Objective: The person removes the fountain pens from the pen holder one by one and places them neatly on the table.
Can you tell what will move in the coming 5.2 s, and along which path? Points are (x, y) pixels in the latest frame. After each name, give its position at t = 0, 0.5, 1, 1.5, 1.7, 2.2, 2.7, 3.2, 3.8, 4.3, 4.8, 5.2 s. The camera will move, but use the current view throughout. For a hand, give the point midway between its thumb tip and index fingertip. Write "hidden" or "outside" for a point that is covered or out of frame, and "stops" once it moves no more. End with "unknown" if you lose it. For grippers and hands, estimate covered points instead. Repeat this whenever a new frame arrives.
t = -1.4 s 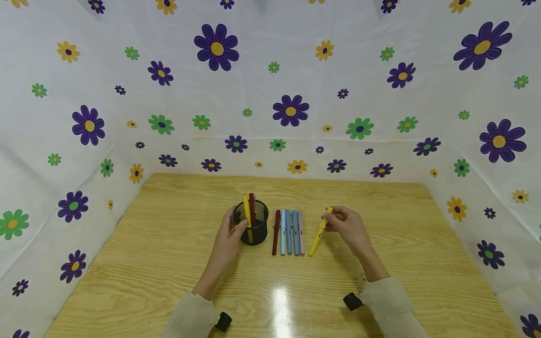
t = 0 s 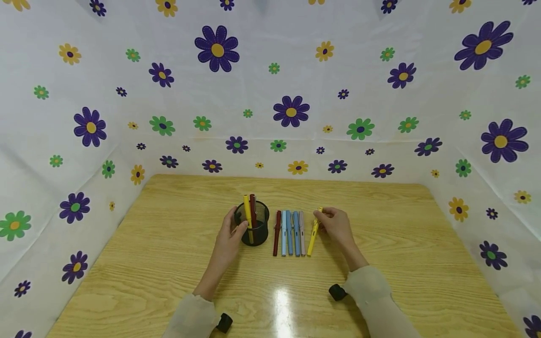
right hand: (317, 210) (315, 210) (313, 210) (312, 211) (313, 211) (312, 206) (303, 201) (292, 198) (274, 194) (264, 195) (255, 197) (256, 198)

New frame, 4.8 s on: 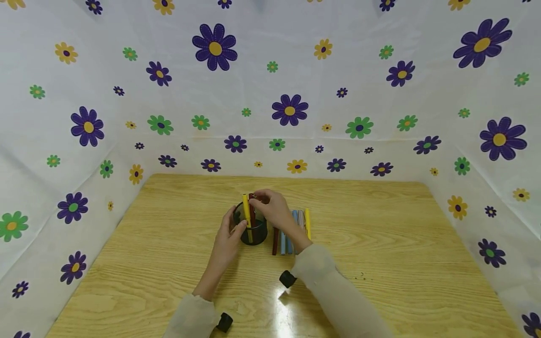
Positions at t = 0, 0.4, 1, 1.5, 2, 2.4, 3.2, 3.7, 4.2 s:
dark red fountain pen: (253, 215) (254, 215) (264, 203) (277, 196) (301, 193) (316, 197) (331, 204) (339, 212) (344, 217)
right hand: (254, 196) (255, 197) (271, 186) (291, 180) (314, 179) (327, 182) (341, 185) (347, 192) (350, 196)

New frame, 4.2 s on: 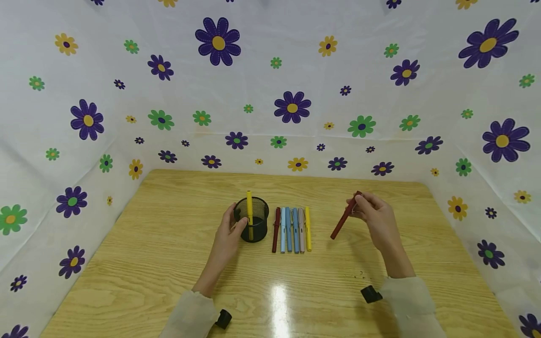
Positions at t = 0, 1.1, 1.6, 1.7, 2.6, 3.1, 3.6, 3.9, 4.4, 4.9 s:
dark red fountain pen: (345, 216) (342, 228) (334, 231) (333, 232) (327, 231) (321, 231) (317, 230) (315, 237) stops
right hand: (352, 195) (348, 205) (337, 208) (336, 209) (328, 207) (322, 206) (318, 207) (318, 209) (318, 208) (313, 202)

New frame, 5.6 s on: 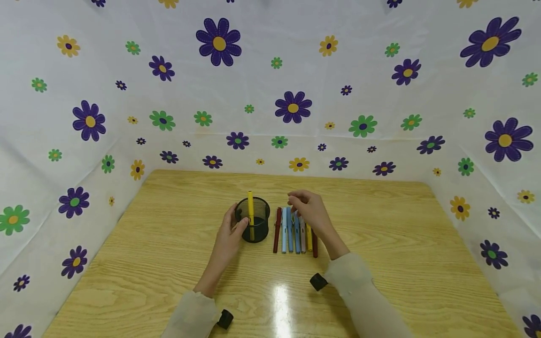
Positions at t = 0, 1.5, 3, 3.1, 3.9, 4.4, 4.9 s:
yellow fountain pen: (251, 215) (251, 215) (275, 198) (277, 197) (306, 193) (321, 200) (330, 206)
right hand: (289, 196) (250, 194) (284, 178) (289, 177) (316, 174) (329, 179) (338, 183)

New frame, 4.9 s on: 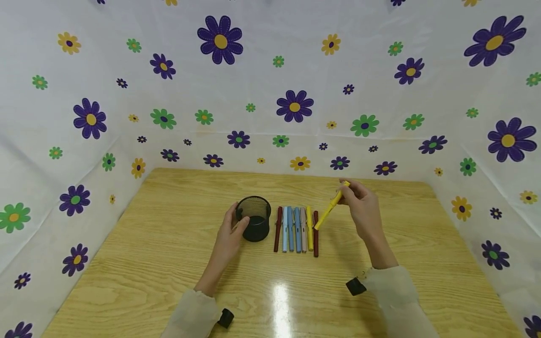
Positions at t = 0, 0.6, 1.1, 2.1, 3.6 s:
yellow fountain pen: (331, 206) (339, 211) (339, 215) (336, 226) (326, 231)
right hand: (340, 183) (345, 187) (343, 190) (340, 200) (326, 208)

